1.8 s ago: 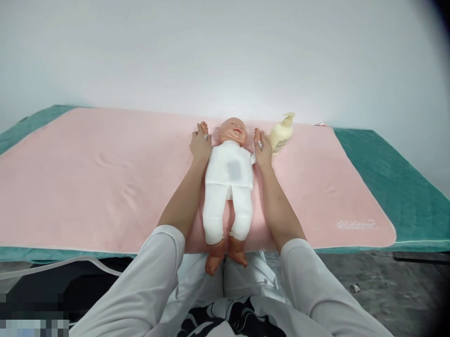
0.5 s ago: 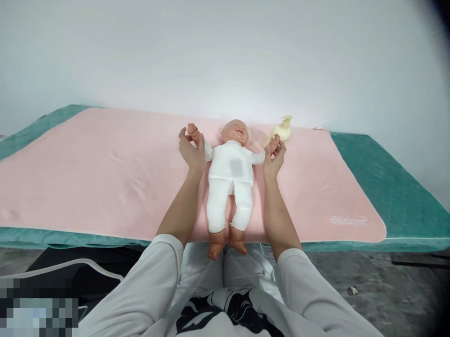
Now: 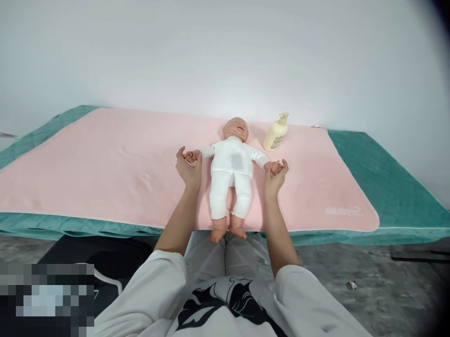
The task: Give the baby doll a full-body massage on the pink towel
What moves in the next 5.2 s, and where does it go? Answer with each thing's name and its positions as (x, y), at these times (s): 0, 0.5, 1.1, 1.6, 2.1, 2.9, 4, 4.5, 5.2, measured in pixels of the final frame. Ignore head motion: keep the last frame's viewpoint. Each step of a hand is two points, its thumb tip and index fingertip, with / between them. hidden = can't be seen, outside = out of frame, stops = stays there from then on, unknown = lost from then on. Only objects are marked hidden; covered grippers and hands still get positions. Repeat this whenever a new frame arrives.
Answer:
left hand: (198, 155)/(183, 147) (200, 170)/(188, 161) (200, 171)/(191, 162) (192, 177)/(184, 170) (192, 182)/(181, 174) (180, 156)/(184, 158) (177, 159)/(180, 158) (184, 159)/(180, 157) (181, 159)/(179, 157)
right hand: (268, 166)/(282, 159) (267, 176)/(275, 167) (266, 175)/(275, 167) (271, 172)/(282, 168) (279, 170)/(282, 168) (281, 166)/(281, 165) (285, 168)/(282, 165) (281, 166)/(282, 163) (280, 168)/(283, 164)

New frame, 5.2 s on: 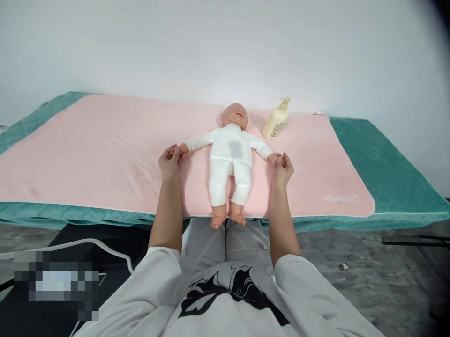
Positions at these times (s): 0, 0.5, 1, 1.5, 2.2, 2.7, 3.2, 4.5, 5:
left hand: (178, 147)/(177, 145) (177, 146)/(177, 146) (179, 149)/(176, 146) (178, 147)/(177, 146) (184, 150)/(179, 146) (174, 146)/(177, 147) (182, 149)/(177, 147) (177, 157)/(170, 152) (187, 201)/(184, 197)

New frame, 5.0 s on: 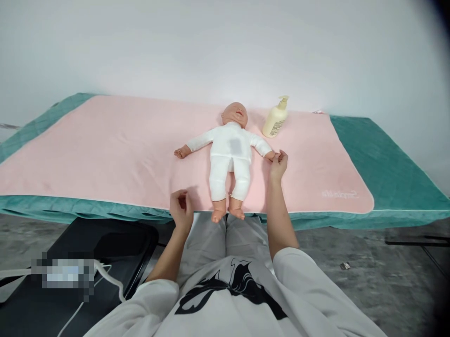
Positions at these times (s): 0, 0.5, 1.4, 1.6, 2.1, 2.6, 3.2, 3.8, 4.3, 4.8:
left hand: (188, 196)/(186, 192) (217, 218)/(208, 209) (219, 214)/(210, 213) (216, 214)/(205, 209) (213, 209)/(201, 200) (219, 184)/(205, 173) (226, 164)/(214, 152) (221, 193)/(208, 179) (213, 215)/(201, 204) (213, 214)/(202, 204)

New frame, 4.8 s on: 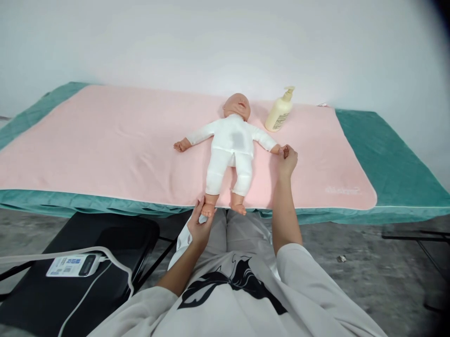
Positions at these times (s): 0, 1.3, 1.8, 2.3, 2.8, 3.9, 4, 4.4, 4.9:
left hand: (214, 209)/(203, 199) (230, 163)/(217, 149) (227, 182)/(213, 168) (215, 207)/(204, 197) (213, 209)/(202, 200) (224, 169)/(211, 159) (226, 166)/(213, 154) (226, 164)/(214, 152) (221, 180)/(209, 169)

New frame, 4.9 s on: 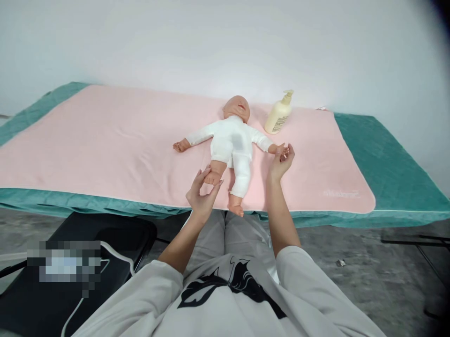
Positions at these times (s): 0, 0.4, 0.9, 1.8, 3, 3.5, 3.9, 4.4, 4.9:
left hand: (220, 181)/(208, 170) (215, 204)/(206, 193) (212, 210)/(203, 200) (221, 190)/(207, 175) (223, 187)/(211, 172) (210, 210)/(201, 199) (209, 211)/(200, 200) (214, 202)/(203, 191) (222, 176)/(208, 160)
right hand: (280, 149)/(288, 143) (280, 150)/(286, 149) (278, 151)/(285, 149) (260, 157)/(262, 147) (274, 153)/(280, 145) (279, 153)/(284, 150) (277, 154)/(283, 151) (264, 155)/(272, 144) (251, 158)/(243, 151)

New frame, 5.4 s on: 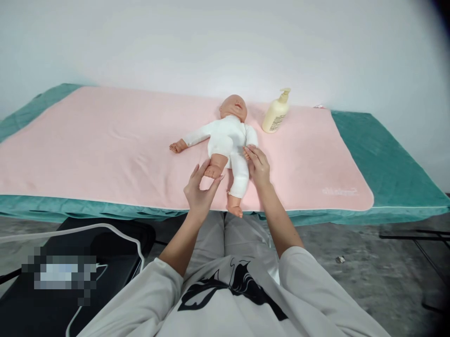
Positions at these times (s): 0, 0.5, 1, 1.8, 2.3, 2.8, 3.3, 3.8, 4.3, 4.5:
left hand: (220, 176)/(208, 160) (216, 198)/(203, 183) (212, 213)/(201, 203) (214, 204)/(202, 194) (221, 175)/(209, 163) (225, 167)/(213, 153) (220, 189)/(208, 179) (213, 212)/(203, 204) (213, 211)/(203, 202) (213, 209)/(201, 199)
right hand: (251, 158)/(244, 149) (274, 150)/(281, 142) (274, 151)/(283, 146) (268, 152)/(279, 141) (251, 157)/(247, 150) (246, 158)/(241, 153) (268, 150)/(273, 140) (274, 150)/(282, 147) (273, 150)/(280, 145) (267, 151)/(271, 142)

